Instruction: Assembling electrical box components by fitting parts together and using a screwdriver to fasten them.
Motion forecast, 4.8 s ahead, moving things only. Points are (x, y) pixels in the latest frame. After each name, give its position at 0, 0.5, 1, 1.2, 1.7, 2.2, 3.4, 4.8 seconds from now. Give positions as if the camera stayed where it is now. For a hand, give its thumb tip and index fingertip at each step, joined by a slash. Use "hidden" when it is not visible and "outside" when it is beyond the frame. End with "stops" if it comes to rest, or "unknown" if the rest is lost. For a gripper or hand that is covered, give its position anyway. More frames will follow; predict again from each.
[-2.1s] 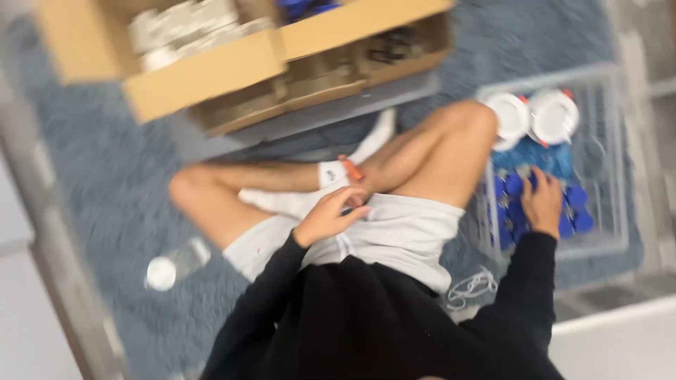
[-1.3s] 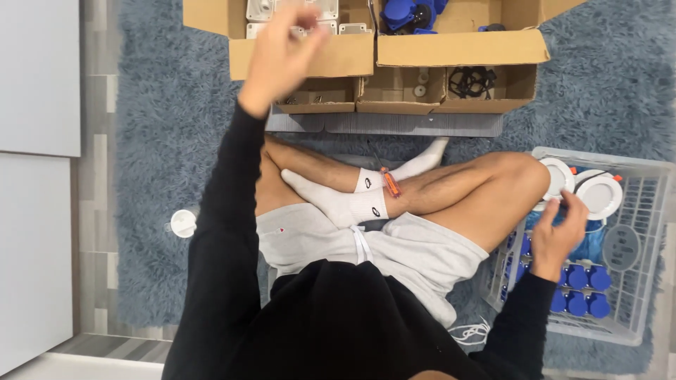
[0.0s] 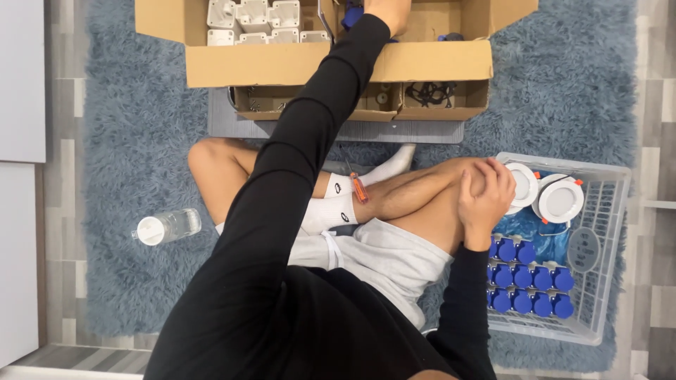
blue and black socket insert with flip lid: hidden hidden (430, 14) (361, 54) (316, 145) (333, 142) (338, 138) (326, 131)
black rubber gasket: hidden hidden hidden hidden hidden hidden (437, 98) (348, 158)
right hand: (462, 168)/(474, 162) (463, 167)/(474, 163) (469, 167)/(477, 161) (473, 145)/(480, 134) (433, 101)/(429, 98) (405, 101)/(436, 111) (442, 99)/(434, 86) (368, 156)/(368, 151)

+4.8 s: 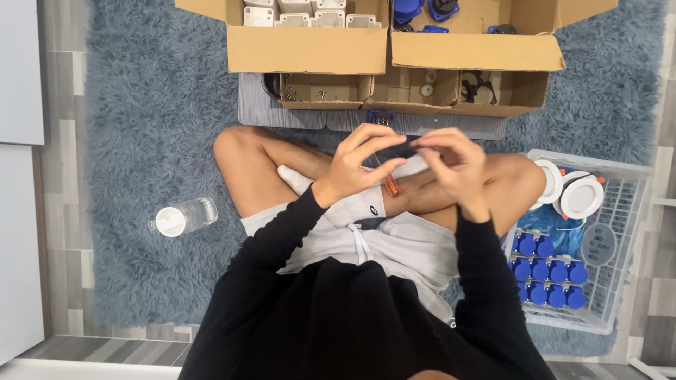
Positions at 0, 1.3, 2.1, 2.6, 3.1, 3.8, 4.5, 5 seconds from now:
blue and black socket insert with flip lid: (381, 119) (383, 123) (382, 127) (382, 128) (378, 130) (379, 128) (388, 146) (383, 161)
black rubber gasket: (399, 149) (383, 122) (383, 126) (382, 129) (379, 134) (379, 132) (388, 146) (383, 158)
left hand: (403, 159)/(405, 140) (371, 128)/(374, 129) (374, 131)/(377, 131) (372, 132)/(375, 133) (381, 156)/(366, 131) (382, 148)/(368, 117) (386, 164)/(384, 129) (383, 173)/(382, 148)
right hand: (417, 148)/(419, 143) (395, 127)/(392, 125) (394, 128)/(390, 128) (393, 134)/(391, 132) (394, 144)/(391, 141) (392, 144)/(392, 140) (402, 137)/(397, 133) (397, 151)/(395, 146)

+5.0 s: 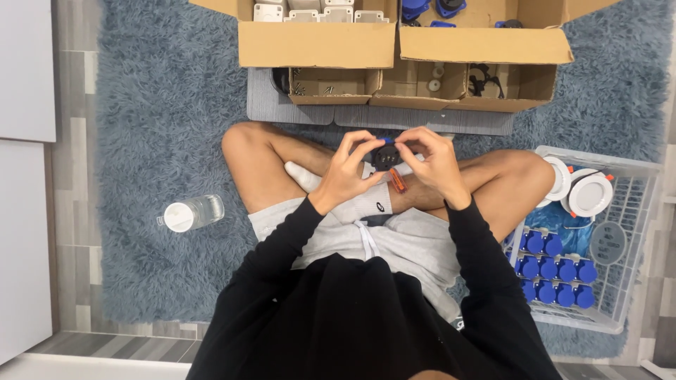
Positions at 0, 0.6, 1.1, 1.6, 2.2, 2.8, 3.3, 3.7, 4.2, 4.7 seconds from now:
blue and black socket insert with flip lid: (386, 154) (364, 162) (335, 159) (318, 158) (323, 159) (321, 161) (346, 161) (352, 163) (377, 183) (382, 185)
black rubber gasket: (386, 152) (364, 160) (334, 157) (315, 158) (321, 159) hidden hidden hidden hidden hidden
white plastic socket housing: (370, 17) (370, 17) (370, 17) (370, 17) (375, 29) (400, 101) (408, 179) (388, 181) (388, 190) (391, 188)
left hand: (386, 167)/(384, 141) (353, 159)/(356, 154) (327, 162)/(333, 139) (321, 180)/(310, 143) (330, 180)/(316, 141) (327, 178)/(316, 144) (350, 180)/(343, 142) (360, 178)/(351, 148) (383, 202)/(379, 168) (383, 202)/(384, 172)
right hand: (399, 145)/(398, 140) (378, 154)/(373, 150) (347, 148)/(344, 144) outside (376, 4)/(384, 10) (417, 90)/(400, 78) (432, 167)/(401, 149) (382, 207)/(392, 163) (378, 201)/(383, 172) (385, 200)/(385, 169)

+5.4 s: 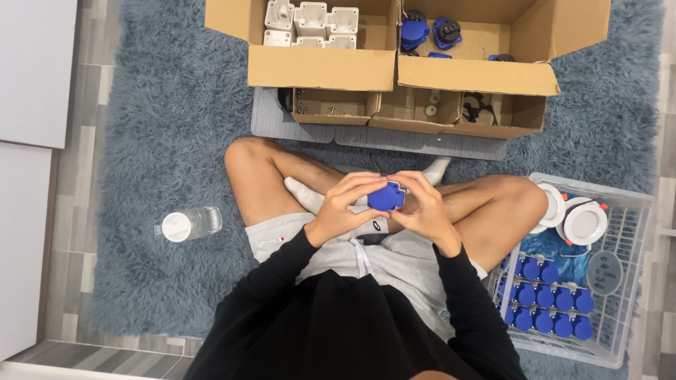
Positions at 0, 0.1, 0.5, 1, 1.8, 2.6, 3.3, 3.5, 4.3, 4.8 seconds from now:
blue and black socket insert with flip lid: (386, 196) (385, 197) (380, 194) (347, 190) (340, 189) (342, 190) (339, 185) (338, 185) (350, 191) (350, 206)
white plastic socket housing: (395, 197) (395, 198) (389, 195) (360, 181) (355, 184) (358, 186) (355, 181) (352, 181) (359, 186) (354, 193)
small white round plug: hidden hidden hidden hidden hidden hidden (381, 165) (369, 180) (376, 194) (373, 199)
left hand: (389, 214)/(386, 184) (388, 213)/(385, 184) (385, 218)/(380, 180) (361, 191)/(360, 162) (346, 179)/(351, 170) (349, 181)/(353, 171) (344, 174)/(349, 166) (344, 175)/(348, 167) (363, 186)/(362, 171) (367, 210)/(358, 186)
right hand: (387, 208)/(388, 178) (385, 208)/(387, 178) (384, 204)/(385, 177) (365, 204)/(366, 162) (384, 100)/(399, 115) (396, 119)/(404, 111) (383, 173)/(379, 159) (375, 186)/(372, 173) (377, 198)/(375, 191) (370, 204)/(372, 196)

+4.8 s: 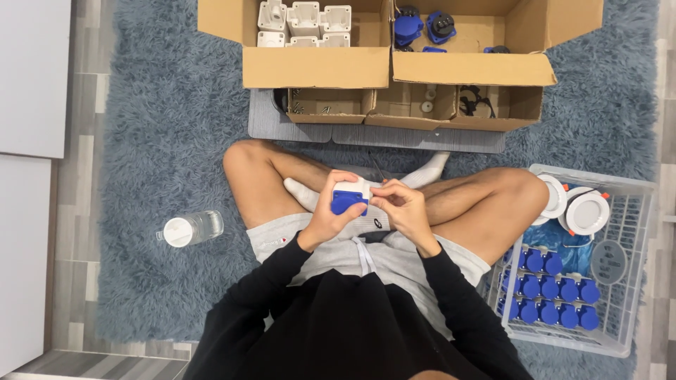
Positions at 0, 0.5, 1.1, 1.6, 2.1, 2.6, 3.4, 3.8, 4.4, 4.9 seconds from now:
blue and black socket insert with flip lid: (349, 203) (360, 189) (375, 141) (377, 135) (378, 137) (382, 137) (380, 138) (382, 136) (384, 124) (384, 124)
white plastic socket housing: (353, 189) (362, 177) (376, 147) (378, 141) (379, 143) (380, 143) (377, 141) (375, 141) (382, 130) (382, 130)
small white round plug: (372, 195) (379, 183) (394, 138) (396, 133) (397, 135) hidden hidden hidden hidden hidden
orange-handled screwdriver: hidden hidden (387, 186) (393, 174) (388, 172) (467, 158) (361, 95) (345, 96) (445, 115) (458, 152)
small metal screw: hidden hidden hidden hidden hidden hidden hidden hidden (338, 98) (352, 140)
left hand: (366, 205)/(356, 182) (378, 193)/(367, 169) (389, 160)/(375, 124) (389, 154)/(376, 118) (390, 156)/(376, 120) (391, 157)/(376, 123) (389, 156)/(374, 126) (384, 155)/(374, 129) (353, 135)/(349, 113) (351, 145)/(352, 132)
right hand: (369, 200)/(371, 192) (389, 178)/(380, 178) (383, 213)/(385, 196) (398, 186)/(395, 182) (386, 178)/(388, 169) (490, 162)/(519, 140) (373, 106)/(389, 92) (358, 110)/(371, 94) (477, 117)/(498, 109) (489, 151)/(507, 144)

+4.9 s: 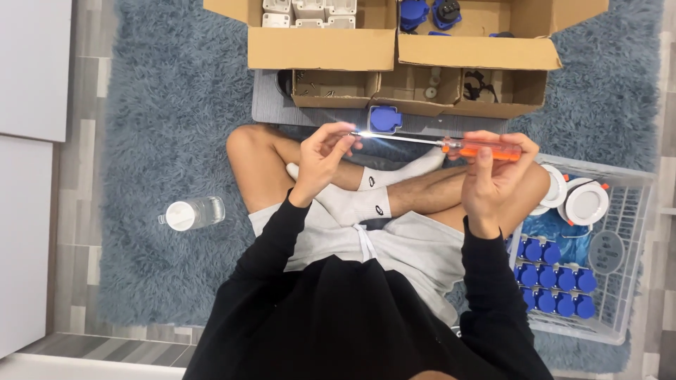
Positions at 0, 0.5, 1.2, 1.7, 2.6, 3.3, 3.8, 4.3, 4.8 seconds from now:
orange-handled screwdriver: (461, 147) (464, 152) (470, 86) (445, 73) (426, 64) (420, 66) (419, 64) (413, 69) (415, 62)
small metal screw: (354, 133) (358, 144) (401, 111) (394, 109) stops
left hand: (352, 138)/(354, 125) (355, 143)/(357, 137) (394, 144)/(386, 117) stops
right hand: (491, 147)/(509, 140) (482, 151)/(511, 136) (488, 76)/(537, 48) (445, 74)/(472, 33) (419, 66)/(425, 19) (390, 59)/(418, 15) (403, 70)/(411, 20) (424, 82)/(401, 16) (390, 62)/(406, 26)

